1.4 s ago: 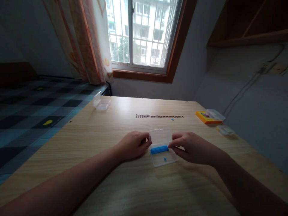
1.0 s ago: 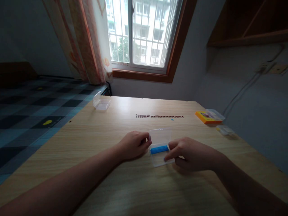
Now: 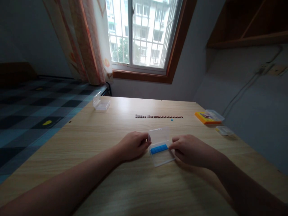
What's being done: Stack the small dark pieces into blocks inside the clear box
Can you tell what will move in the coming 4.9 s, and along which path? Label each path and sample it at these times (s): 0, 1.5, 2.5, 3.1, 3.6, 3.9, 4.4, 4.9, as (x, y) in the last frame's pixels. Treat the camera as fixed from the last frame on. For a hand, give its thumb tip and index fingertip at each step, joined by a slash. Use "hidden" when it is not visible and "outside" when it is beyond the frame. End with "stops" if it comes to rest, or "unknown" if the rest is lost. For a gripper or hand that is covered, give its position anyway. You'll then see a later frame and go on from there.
small blue piece: (172, 120) (172, 120) (172, 120) (172, 120) (173, 127) (173, 133) (174, 142) (165, 154)
right hand: (176, 151)/(173, 157) (171, 146)/(167, 148) (174, 144)/(167, 145) (175, 124)/(174, 118) (174, 125)/(170, 121) (175, 127)/(173, 128) (177, 144)/(174, 145) (171, 155)/(165, 157)

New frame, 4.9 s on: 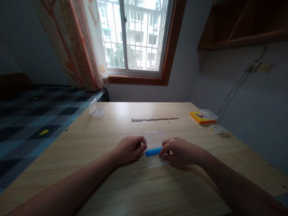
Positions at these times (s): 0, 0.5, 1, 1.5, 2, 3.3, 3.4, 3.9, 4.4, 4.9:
small blue piece: (160, 157) (163, 159) (164, 151) (163, 147) (163, 148) (162, 149) hidden hidden hidden hidden
small blue piece: (168, 122) (168, 122) (168, 122) (168, 122) (168, 122) (168, 122) (168, 122) (168, 122) (169, 127) (169, 132)
right hand: (166, 158)/(161, 160) (169, 159)/(166, 164) (170, 152)/(169, 159) (169, 151)/(170, 155) (168, 149)/(169, 153) (167, 150)/(170, 157) (166, 147)/(165, 151) (172, 126)/(169, 122) (170, 127)/(168, 124) (173, 132)/(170, 133)

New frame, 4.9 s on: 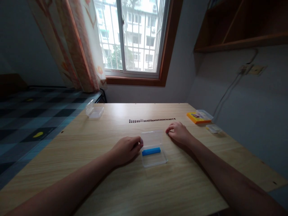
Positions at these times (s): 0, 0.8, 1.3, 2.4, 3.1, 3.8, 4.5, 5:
small blue piece: (166, 133) (168, 134) (169, 135) (163, 153) (159, 159) (159, 158) (159, 154) (159, 151)
right hand: (170, 133)/(167, 134) (170, 132)/(168, 132) (170, 135)/(169, 136) (166, 154)/(164, 156) (166, 159)/(165, 165) (167, 159)/(163, 165) (166, 154)/(167, 161) (165, 153)/(168, 159)

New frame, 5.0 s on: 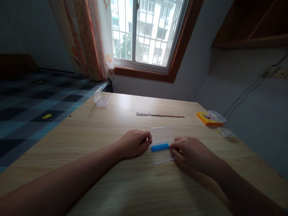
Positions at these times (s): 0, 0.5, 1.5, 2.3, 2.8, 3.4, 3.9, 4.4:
clear plastic box with blue block: (162, 146) (162, 146) (162, 146) (163, 147) (161, 150) (159, 149) (158, 148) (178, 130)
left hand: (149, 142)/(148, 144) (149, 142)/(149, 144) (149, 141)/(148, 144) (149, 140)/(157, 139) (142, 146)/(156, 139) (150, 145)/(154, 140) (150, 142)/(153, 139) (149, 132)/(152, 134)
right hand: (174, 150)/(177, 157) (173, 148)/(172, 152) (177, 142)/(173, 145) (171, 145)/(166, 141) (171, 160)/(166, 150) (169, 163)/(159, 149) (167, 163)/(158, 147) (183, 137)/(181, 127)

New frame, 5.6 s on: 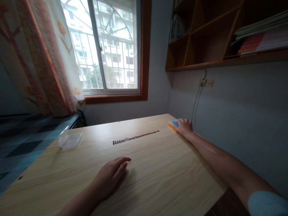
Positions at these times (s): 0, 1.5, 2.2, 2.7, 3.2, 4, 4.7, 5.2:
clear hinged plastic box: (70, 139) (70, 139) (70, 139) (72, 138) (72, 139) (69, 146) (133, 155) (135, 161)
left hand: (126, 163)/(131, 162) (126, 167)/(131, 164) (99, 151)/(99, 146) (79, 145)/(75, 139) (79, 144)/(76, 147) (79, 148)/(75, 155) (128, 166)/(124, 172) (131, 177)/(128, 176)
right hand: (173, 125)/(177, 122) (156, 149)/(154, 137) (132, 174)/(128, 160) (136, 174)/(129, 164) (137, 174)/(129, 163) (140, 166)/(133, 163) (143, 156)/(143, 156) (143, 166)/(136, 153)

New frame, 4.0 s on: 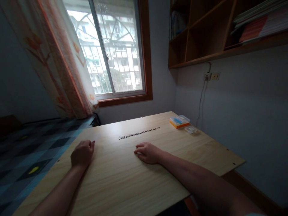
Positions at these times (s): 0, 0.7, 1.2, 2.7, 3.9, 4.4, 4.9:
clear hinged plastic box: (86, 140) (129, 145) (131, 148) (133, 153) (133, 153) (132, 155) (130, 156)
small dark piece: (120, 138) (120, 138) (120, 138) (119, 140) (130, 160) stops
left hand: (93, 142)/(91, 146) (129, 155)/(125, 160) (130, 163)/(129, 163) (119, 140)/(121, 139) (129, 161)/(129, 152) (130, 165)/(132, 151) (132, 167)/(134, 152)
right hand: (139, 156)/(134, 154) (141, 148)/(142, 148) (141, 156)/(136, 145) (146, 159)/(137, 145) (145, 159)/(136, 148) (145, 161)/(136, 152) (142, 158)/(138, 159)

